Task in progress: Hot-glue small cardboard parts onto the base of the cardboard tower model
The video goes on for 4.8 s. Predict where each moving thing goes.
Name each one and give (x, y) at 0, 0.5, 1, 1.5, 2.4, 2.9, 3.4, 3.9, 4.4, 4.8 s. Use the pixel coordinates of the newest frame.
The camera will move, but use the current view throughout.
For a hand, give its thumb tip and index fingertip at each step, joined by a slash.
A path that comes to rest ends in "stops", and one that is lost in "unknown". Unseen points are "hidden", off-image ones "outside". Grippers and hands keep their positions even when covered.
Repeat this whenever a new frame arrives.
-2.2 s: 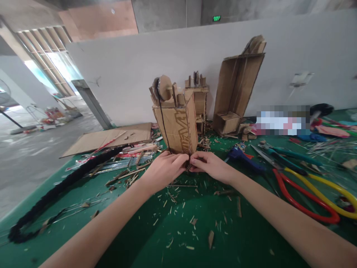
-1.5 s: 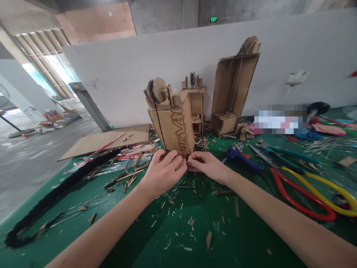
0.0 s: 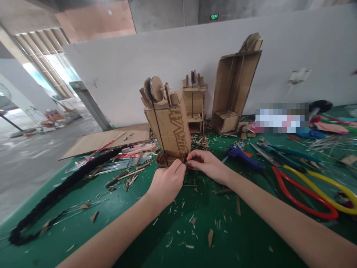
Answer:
left hand: (182, 170)/(181, 173) (180, 169)/(182, 165) (182, 167)/(185, 158) (181, 162)/(184, 163) (179, 158)/(178, 161) (167, 171)/(167, 177) (161, 174)/(164, 174) (177, 161)/(176, 160) (186, 160)/(184, 160) (182, 158)/(183, 161)
right hand: (187, 164)/(189, 161) (187, 163)/(189, 161) (188, 160)/(189, 158) (182, 169)/(186, 169) (173, 171)/(174, 177) (172, 166)/(171, 173) (171, 163)/(170, 170) (173, 166)/(174, 172) (178, 168)/(180, 170) (181, 168)/(184, 172)

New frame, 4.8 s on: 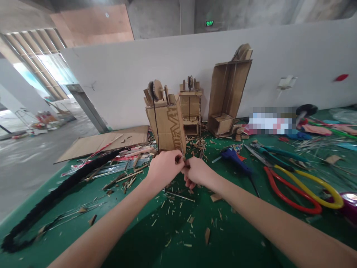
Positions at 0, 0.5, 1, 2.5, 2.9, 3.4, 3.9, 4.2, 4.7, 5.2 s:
right hand: (179, 170)/(182, 173) (189, 163)/(190, 165) (188, 154)/(188, 157) (188, 166)/(186, 166) (186, 163)/(187, 165) (191, 162)/(184, 154) (187, 162)/(185, 156) (187, 160)/(185, 158) (185, 164)/(185, 165) (184, 163)/(182, 164)

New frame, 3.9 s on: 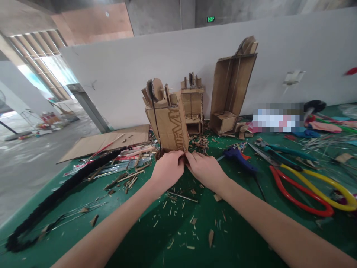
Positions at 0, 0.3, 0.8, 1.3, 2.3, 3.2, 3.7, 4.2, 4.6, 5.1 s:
cardboard tower model with pulley and printed lettering: (168, 126) (168, 125) (168, 126) (168, 125) (170, 126) (176, 125) (179, 124) (179, 124) (179, 124) (183, 124)
left hand: (182, 158)/(185, 162) (181, 159)/(185, 162) (182, 160)/(187, 160) (181, 162)/(185, 161) (182, 167)/(184, 167) (180, 168)/(184, 165) stops
right hand: (189, 162)/(187, 156) (189, 160)/(187, 157) (187, 164)/(187, 165) (186, 162)/(184, 163) (185, 164)/(184, 163) (187, 167)/(184, 164) (186, 165)/(185, 165) (185, 162)/(186, 164) (188, 165)/(182, 167) (188, 166)/(183, 167)

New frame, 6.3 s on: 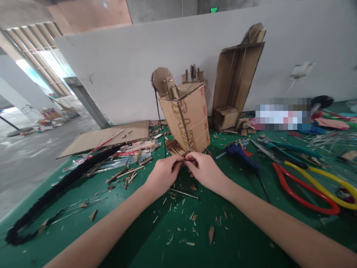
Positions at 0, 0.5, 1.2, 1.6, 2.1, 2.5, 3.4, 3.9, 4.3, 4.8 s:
cardboard tower model with pulley and printed lettering: (185, 118) (184, 118) (187, 118) (186, 118) (185, 119) (185, 119) (183, 120) (177, 121) stops
left hand: (180, 163)/(187, 161) (179, 163)/(186, 160) (179, 163)/(182, 160) (178, 163)/(184, 159) (181, 159)/(189, 157) (182, 160)/(186, 162) (186, 160)/(191, 159) (188, 159)/(191, 160) (187, 158)/(192, 156) (188, 157)/(192, 155)
right hand: (187, 162)/(185, 163) (186, 161)/(186, 165) (188, 161)/(183, 164) (189, 160)/(186, 165) (190, 162)/(187, 168) (189, 162)/(188, 168) (194, 163)/(191, 157) (195, 161)/(195, 156) (196, 160)/(191, 151) (198, 158)/(188, 150)

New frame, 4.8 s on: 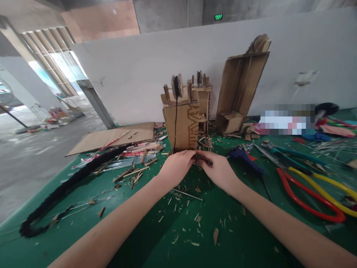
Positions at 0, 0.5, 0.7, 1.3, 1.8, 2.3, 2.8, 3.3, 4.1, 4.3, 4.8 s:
left hand: (193, 159)/(197, 158) (191, 158)/(194, 159) (190, 157)/(193, 157) (184, 136)/(177, 115) (189, 126)/(186, 120) (190, 130)/(186, 124) (189, 130)/(185, 124) (171, 135)/(165, 111) (189, 163)/(195, 159) (177, 150)/(183, 141) (188, 158)/(191, 156)
right hand: (203, 161)/(194, 152) (200, 160)/(195, 152) (200, 160)/(195, 152) (202, 159)/(193, 154) (200, 165)/(194, 150) (183, 170)/(184, 159) (181, 218)/(178, 218) (206, 177)/(197, 163) (216, 165)/(210, 150) (209, 170)/(205, 169) (208, 161)/(203, 153)

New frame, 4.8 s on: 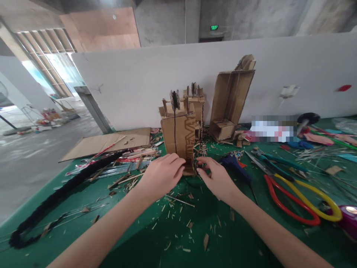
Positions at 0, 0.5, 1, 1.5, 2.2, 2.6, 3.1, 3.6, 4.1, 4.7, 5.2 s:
left hand: (182, 166)/(184, 164) (193, 172)/(192, 168) (189, 169)/(189, 169) (187, 169)/(189, 170) (184, 167)/(187, 169) (186, 169)/(190, 169) (183, 168)/(191, 169) (185, 166)/(190, 166) (186, 167)/(190, 167) stops
right hand: (201, 168)/(196, 160) (198, 170)/(193, 165) (197, 169)/(192, 165) (196, 168)/(193, 164) (198, 167)/(193, 163) (194, 172)/(190, 167) (194, 171)/(189, 167) (195, 174)/(191, 163) (195, 172)/(190, 161) (196, 172)/(192, 165) (196, 173)/(193, 168)

